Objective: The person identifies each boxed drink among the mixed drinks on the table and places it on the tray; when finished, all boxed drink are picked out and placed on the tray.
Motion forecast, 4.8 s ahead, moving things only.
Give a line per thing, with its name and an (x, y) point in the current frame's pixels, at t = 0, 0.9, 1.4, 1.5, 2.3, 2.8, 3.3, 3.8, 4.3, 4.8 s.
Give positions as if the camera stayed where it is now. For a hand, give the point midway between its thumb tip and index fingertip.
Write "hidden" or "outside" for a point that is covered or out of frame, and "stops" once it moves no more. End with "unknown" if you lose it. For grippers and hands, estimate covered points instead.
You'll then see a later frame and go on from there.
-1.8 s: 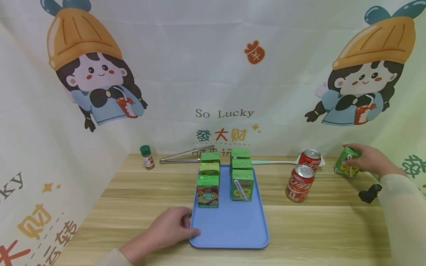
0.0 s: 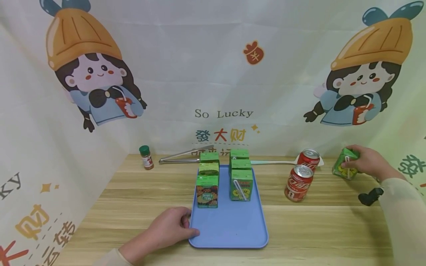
green drink box with straw: (345, 164) (349, 162) (346, 155) (344, 154) (332, 152) (319, 154) (303, 158) (285, 170) (273, 181) (263, 190)
right hand: (331, 155) (333, 152) (330, 146) (328, 145) (314, 143) (301, 144) (286, 149) (269, 162) (257, 173) (246, 181)

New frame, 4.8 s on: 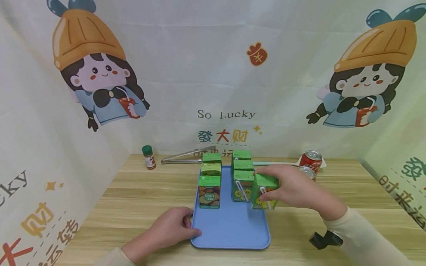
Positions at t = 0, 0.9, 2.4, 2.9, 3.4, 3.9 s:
green drink box with straw: (265, 191) (250, 201) (244, 201) stops
right hand: (248, 182) (235, 192) (230, 191) stops

